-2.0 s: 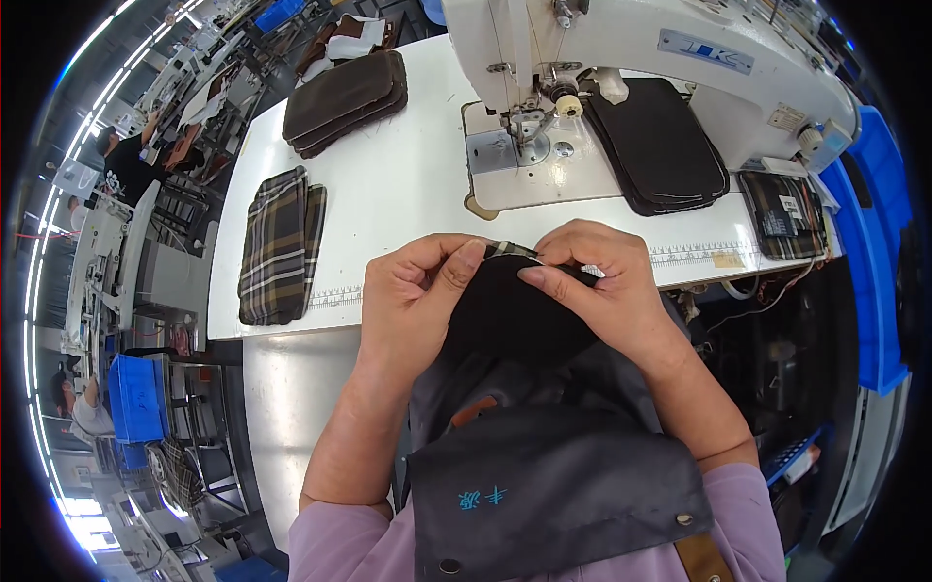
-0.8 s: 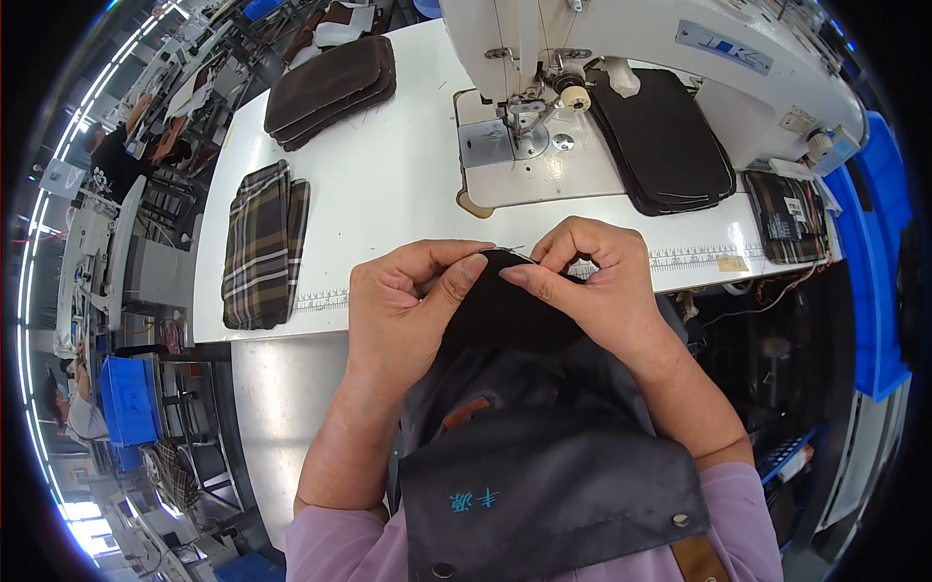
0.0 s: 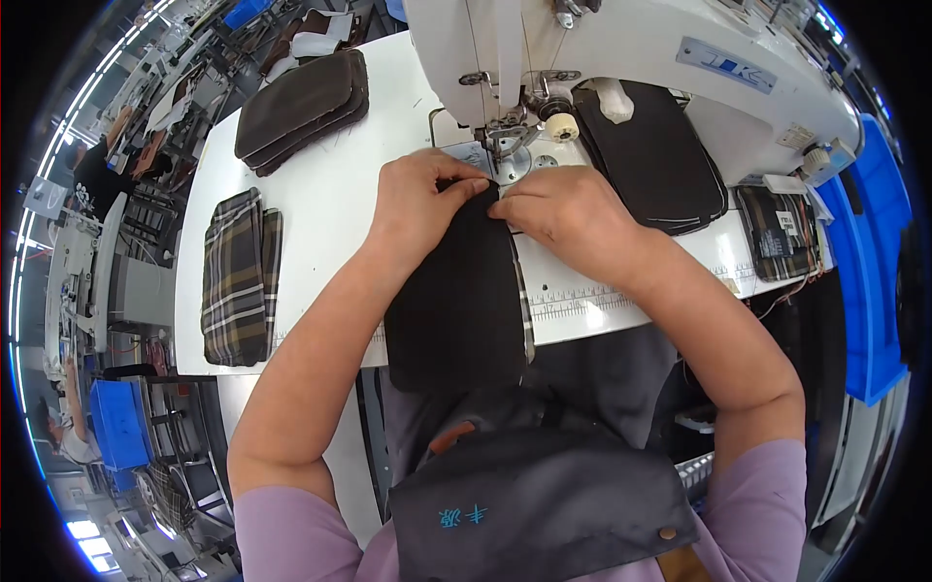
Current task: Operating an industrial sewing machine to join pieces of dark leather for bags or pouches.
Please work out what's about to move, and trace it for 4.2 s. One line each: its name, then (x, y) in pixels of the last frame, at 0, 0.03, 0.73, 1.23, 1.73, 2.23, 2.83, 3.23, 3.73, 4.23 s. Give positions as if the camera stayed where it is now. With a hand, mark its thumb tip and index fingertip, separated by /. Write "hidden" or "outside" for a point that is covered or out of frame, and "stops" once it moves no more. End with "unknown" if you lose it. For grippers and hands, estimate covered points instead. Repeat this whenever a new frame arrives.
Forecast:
dark leather panel with plaid backing: (460, 288) (461, 282) (462, 253) (450, 237) (449, 229) (451, 231) (449, 228) (450, 229) (449, 222) (442, 175)
left hand: (474, 186)/(472, 178) (477, 178)/(475, 170) (477, 154)/(471, 143) (473, 181)/(463, 146) (472, 300)/(479, 284) (485, 318)/(490, 310) (484, 324)/(494, 310) (467, 318)/(490, 290) (468, 331)/(509, 309) (455, 258)/(497, 240)
right hand: (512, 228)/(502, 215) (511, 219)/(505, 209) (518, 196)/(507, 186) (520, 203)/(512, 191) (521, 349)/(521, 320) (520, 341)/(514, 320) (524, 318)/(529, 303) (539, 311)/(529, 296) (538, 321)/(529, 307) (532, 248)/(530, 241)

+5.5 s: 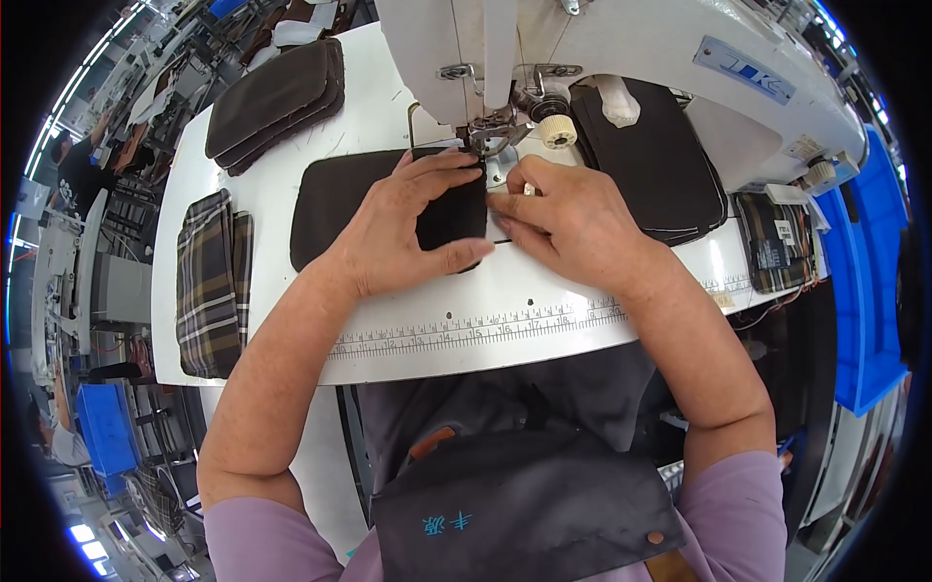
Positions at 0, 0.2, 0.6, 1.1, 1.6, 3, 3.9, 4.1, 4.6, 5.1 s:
dark leather panel with plaid backing: (389, 208) (392, 214) (392, 202) (392, 193) (390, 189) (410, 240) (431, 241) (427, 236) (429, 229) (430, 228)
left hand: (474, 251)/(471, 176) (478, 288)/(489, 189) (482, 259)/(480, 180) (458, 244)/(472, 222) (454, 239)/(469, 227) (459, 201)/(470, 170) (471, 186)/(464, 154) (465, 246)/(467, 187) (457, 311)/(494, 287) (462, 315)/(490, 297)
right hand: (510, 219)/(501, 200) (506, 251)/(505, 233) (506, 248)/(508, 238) (507, 250)/(515, 243) (509, 236)/(505, 223) (509, 199)/(505, 172) (513, 202)/(506, 184) (514, 258)/(503, 225) (517, 354)/(513, 326) (518, 351)/(513, 327)

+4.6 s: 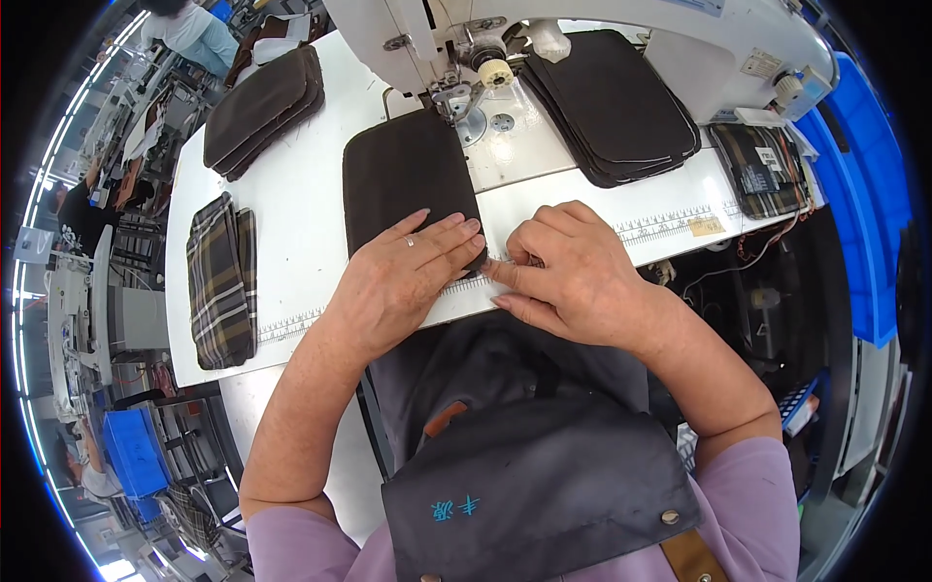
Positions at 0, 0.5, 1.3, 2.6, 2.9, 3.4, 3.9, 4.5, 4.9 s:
dark leather panel with plaid backing: (412, 195) (412, 194) (407, 181) (369, 158) (368, 162) (372, 179) (382, 188) (381, 176) (380, 175)
left hand: (450, 271)/(480, 242) (455, 273)/(478, 251) (456, 279)/(478, 249) (444, 167)/(449, 149) (445, 166)/(451, 139) (440, 158)/(445, 131) (439, 181)/(456, 149) (434, 215)/(458, 184) (437, 222)/(465, 195)
right hand: (511, 303)/(502, 275) (512, 300)/(503, 276) (517, 267)/(501, 246) (485, 160)/(481, 141) (486, 158)/(480, 142) (485, 177)/(470, 161) (490, 199)/(497, 190) (496, 211)/(502, 200) (504, 198)/(507, 191)

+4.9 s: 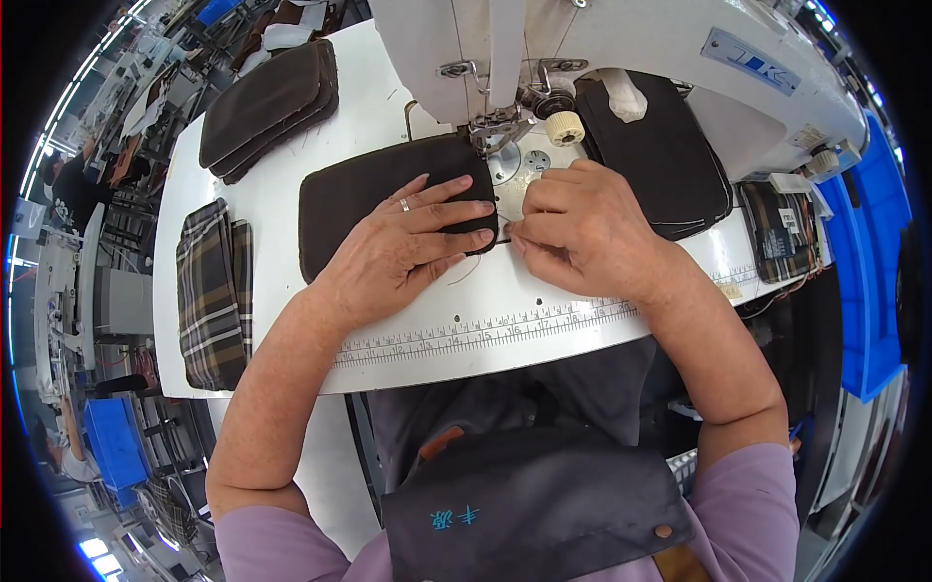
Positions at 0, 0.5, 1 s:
dark leather panel with plaid backing: (398, 202) (393, 195) (382, 166)
left hand: (454, 259)/(488, 234) (453, 247)/(485, 228) (445, 197)/(479, 176)
right hand: (529, 243)/(534, 236) (523, 233)/(519, 227) (508, 206)/(500, 176)

